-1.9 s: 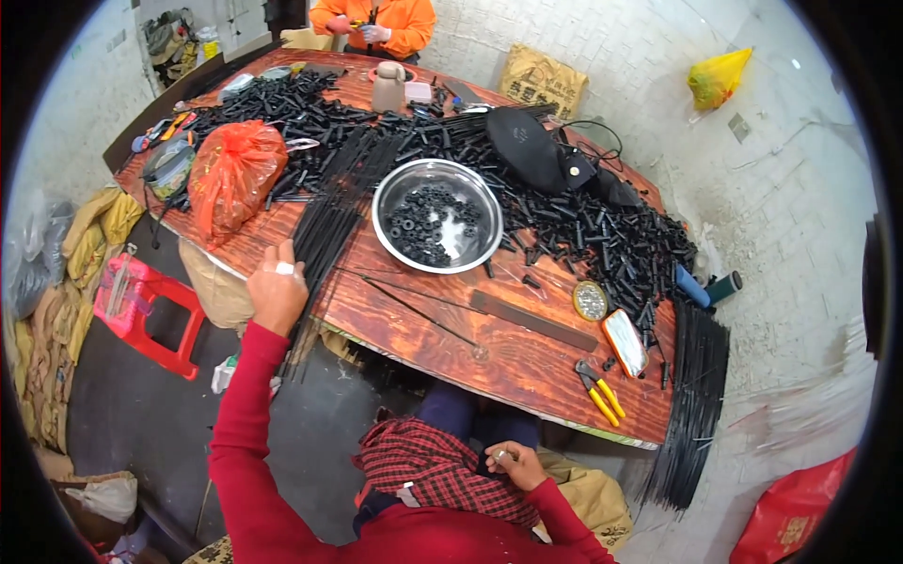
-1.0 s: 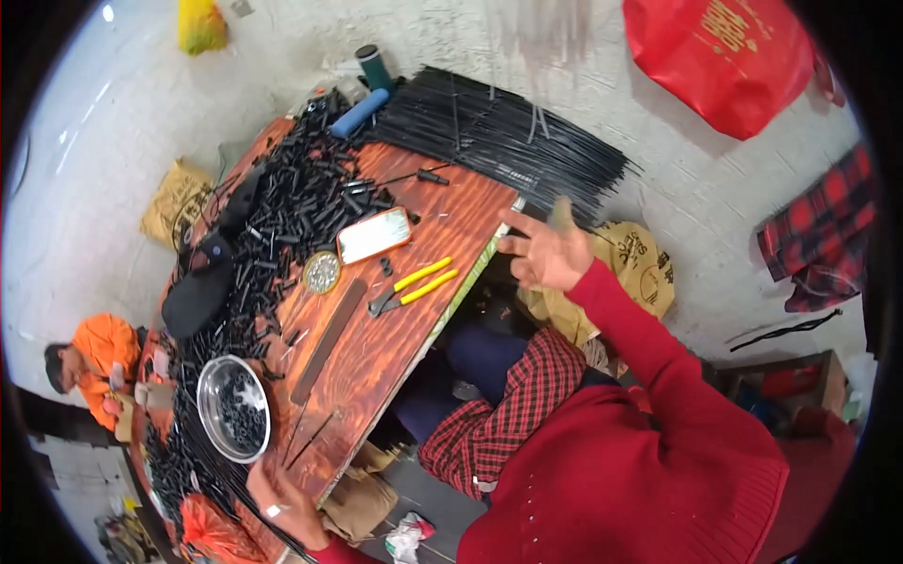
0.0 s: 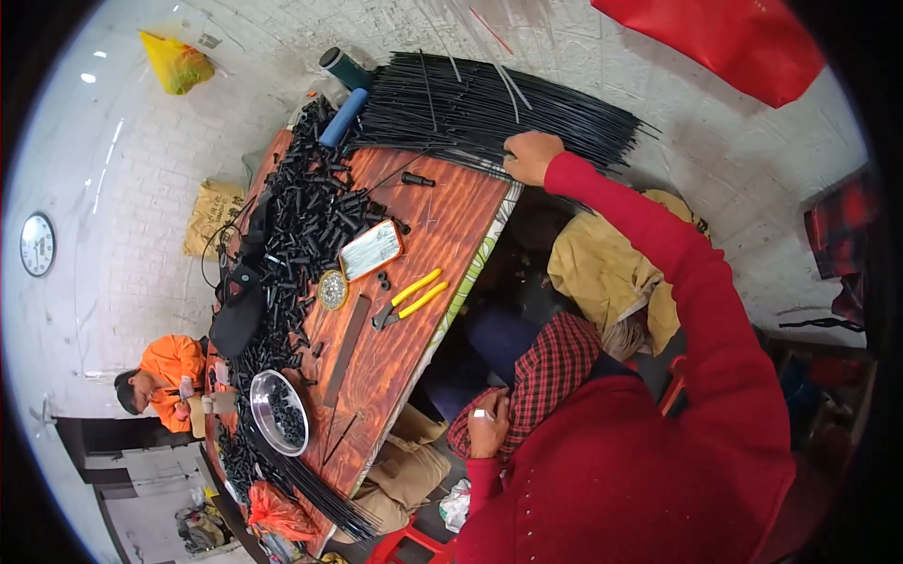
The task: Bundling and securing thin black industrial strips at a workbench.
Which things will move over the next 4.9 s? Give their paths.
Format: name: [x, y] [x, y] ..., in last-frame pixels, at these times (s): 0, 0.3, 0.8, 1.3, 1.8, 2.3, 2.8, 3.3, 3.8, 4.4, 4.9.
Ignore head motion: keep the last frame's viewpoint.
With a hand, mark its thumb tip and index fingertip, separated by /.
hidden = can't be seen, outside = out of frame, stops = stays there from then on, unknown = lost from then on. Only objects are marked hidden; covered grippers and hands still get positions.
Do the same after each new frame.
bundle of thin black strips: hidden hidden [489, 163] [489, 165] [449, 140] [336, 136] [303, 211] [301, 312] [387, 420] [449, 393] [461, 373]
left hand: [505, 399]/[505, 389] [507, 394]/[507, 384] [508, 397]/[511, 389] [508, 396]/[510, 387] [509, 395]/[511, 387] [502, 397]/[504, 388] [459, 397]/[464, 383] [453, 414]/[454, 396] [413, 432]/[398, 401] [503, 417]/[499, 396] [474, 378]/[465, 355]
right hand: [511, 162]/[515, 158] [507, 167]/[515, 162] [506, 175]/[517, 167] [504, 180]/[513, 170] [444, 135]/[437, 152] [356, 148]/[363, 166] [355, 238]/[355, 250] [398, 330]/[400, 343] [476, 421]/[476, 431] [559, 405]/[557, 414] [525, 390]/[527, 402]

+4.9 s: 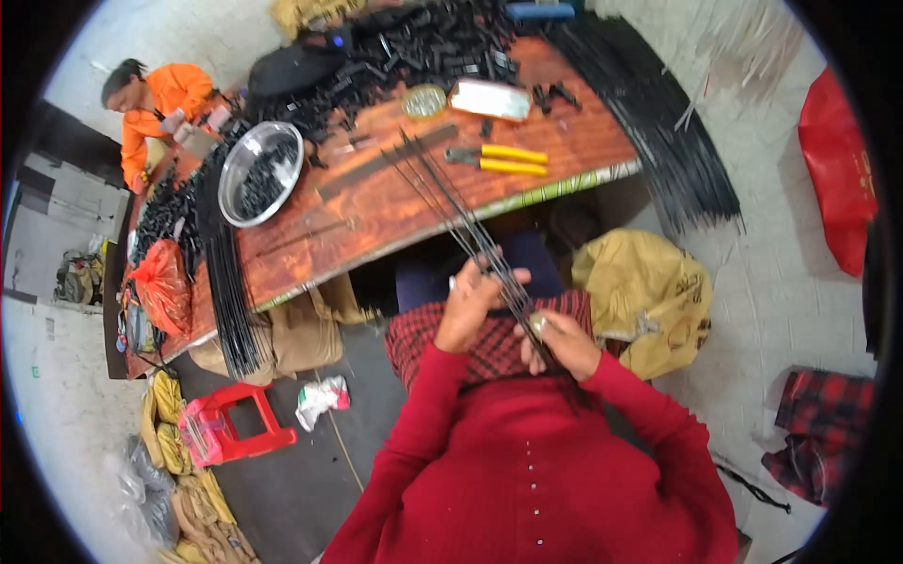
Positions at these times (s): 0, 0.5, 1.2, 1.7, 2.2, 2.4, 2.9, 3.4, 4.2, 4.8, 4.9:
bundle of thin black strips: [487, 261] [469, 260] [467, 264] [459, 267] [445, 262] [469, 265] [467, 259] [450, 247] [447, 250] [442, 266] [446, 267]
left hand: [499, 273]/[497, 250] [475, 264]/[476, 249] [470, 263]/[476, 255] [470, 256]/[483, 254] [449, 253]/[467, 253] [457, 255]/[475, 253] [462, 251]/[480, 240] [448, 238]/[464, 228] [449, 236]/[459, 226] [456, 274]/[468, 269] [456, 275]/[469, 270]
right hand: [534, 320]/[521, 334] [519, 323]/[504, 330] [527, 320]/[523, 325] [641, 307]/[612, 303] [527, 316]/[516, 319] [515, 319]/[508, 319] [505, 312]/[496, 319] [488, 307]/[468, 314] [479, 312]/[462, 320] [493, 295]/[488, 309] [537, 243]/[530, 254]

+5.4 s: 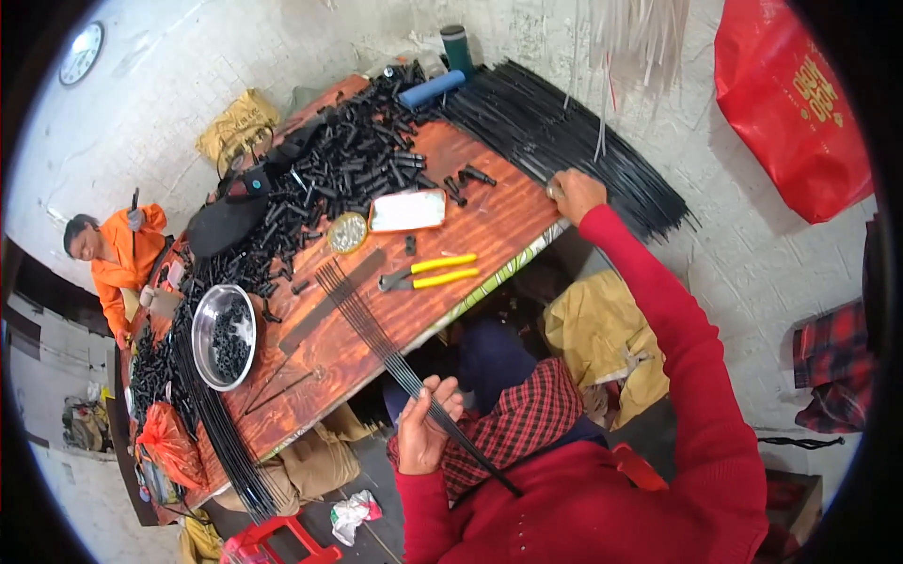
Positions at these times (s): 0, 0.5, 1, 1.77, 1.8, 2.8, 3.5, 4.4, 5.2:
small bunch of thin black strips: hidden hidden [538, 171] [549, 170] [547, 167] [561, 148] [533, 311] [442, 374] hidden
left hand: [422, 390]/[434, 379] [425, 392]/[437, 381] [426, 392]/[437, 381] [434, 389]/[447, 378] [435, 388]/[448, 376] [434, 388]/[448, 376] [434, 390]/[448, 380] [430, 388]/[442, 371] [402, 355]/[419, 334]
right hand: [552, 186]/[557, 187] [556, 179]/[559, 179] [545, 168]/[545, 177] [549, 175]/[560, 175] [552, 170]/[562, 170] [570, 148]/[539, 141] [566, 375]/[534, 367] [456, 393]/[454, 395] [439, 389]/[434, 395]

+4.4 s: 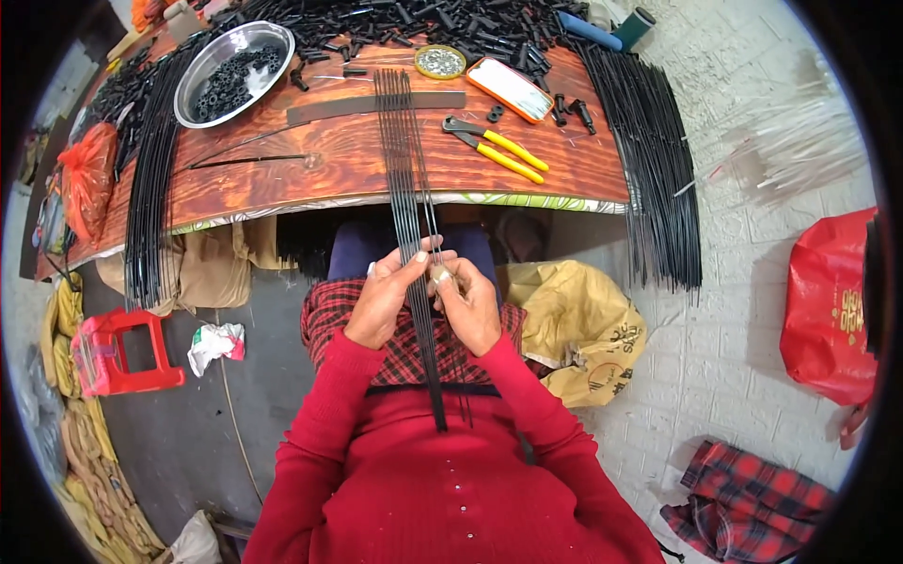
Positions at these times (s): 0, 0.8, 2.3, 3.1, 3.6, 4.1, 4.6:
left hand: [421, 251]/[437, 243] [416, 200]/[439, 194] [407, 224]/[407, 230] [401, 218]/[401, 224] [410, 226]/[411, 226] [415, 230]/[415, 224] [416, 229]/[416, 216]
right hand: [437, 274]/[430, 275] [429, 258]/[412, 261] [420, 265]/[411, 276] [421, 257]/[405, 266] [419, 259]/[402, 267] [426, 265]/[431, 275] [493, 234]/[477, 236]

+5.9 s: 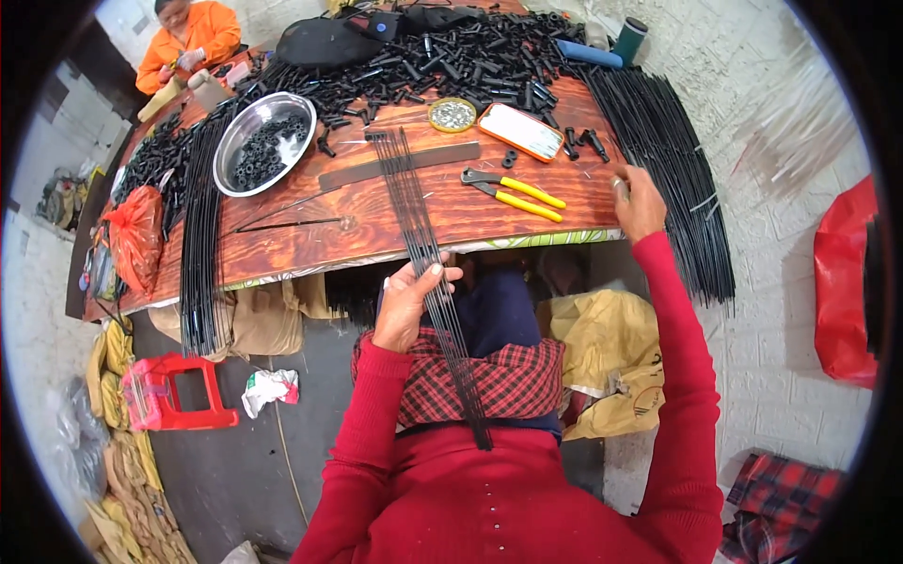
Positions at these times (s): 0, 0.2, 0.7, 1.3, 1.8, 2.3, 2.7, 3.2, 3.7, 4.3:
bundle of thin black strips: [429, 279] [429, 276] [442, 277] [456, 264] [457, 277] [444, 285] [463, 287] [463, 282] [467, 293] [428, 226]
left hand: [441, 265]/[448, 256] [437, 261]/[445, 252] [444, 256]/[453, 249] [457, 254]/[471, 252] [428, 267]/[415, 236] [448, 273]/[443, 253] [458, 266]/[468, 250] [463, 284]/[480, 265] [462, 313]/[460, 319] [402, 211]/[416, 195]
right hand: [619, 185]/[618, 174] [530, 282]/[519, 276] [452, 296]/[437, 306] [468, 290]/[450, 294] [466, 295]/[450, 298] [454, 311]/[440, 319] [470, 305]/[452, 313] [462, 271]/[446, 283] [473, 308]/[462, 319] [449, 241]/[426, 267]

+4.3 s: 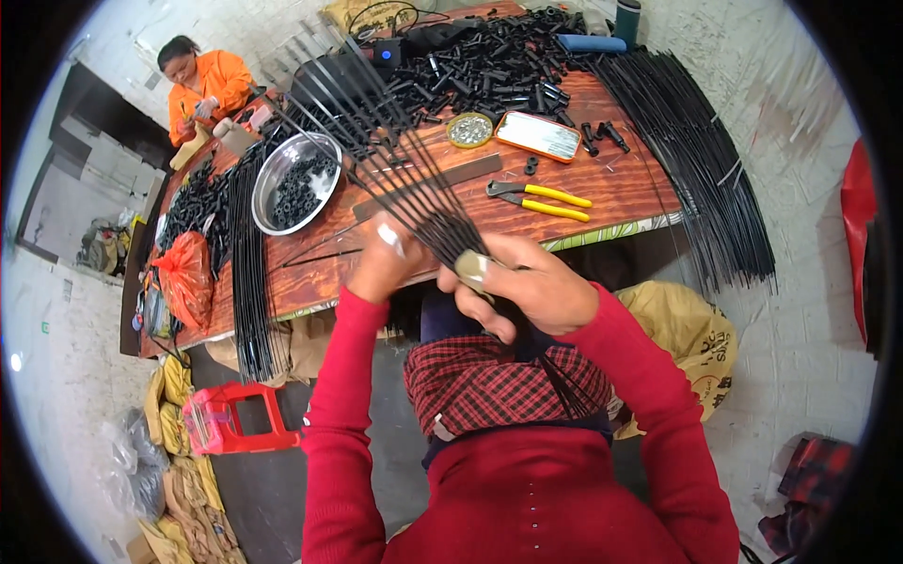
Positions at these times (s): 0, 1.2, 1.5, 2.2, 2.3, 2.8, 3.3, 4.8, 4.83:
bundle of thin black strips: [454, 247] [441, 248] [439, 248] [447, 264] [449, 263] [448, 248] [452, 247] [432, 219] [433, 217]
left hand: [433, 233]/[443, 217] [430, 216]/[457, 185] [428, 260]/[457, 211] [471, 274]/[469, 213] [470, 275]/[470, 210] [468, 276]/[466, 207] [466, 260]/[471, 211] [444, 216]/[451, 198] [445, 215]/[451, 197]
right hand: [468, 261]/[452, 286] [480, 305]/[476, 311] [479, 302]/[475, 309] [469, 294]/[468, 280] [468, 295]/[469, 278] [499, 299]/[495, 283] [454, 277]/[444, 250] [448, 264]/[455, 244] [448, 264]/[456, 243]

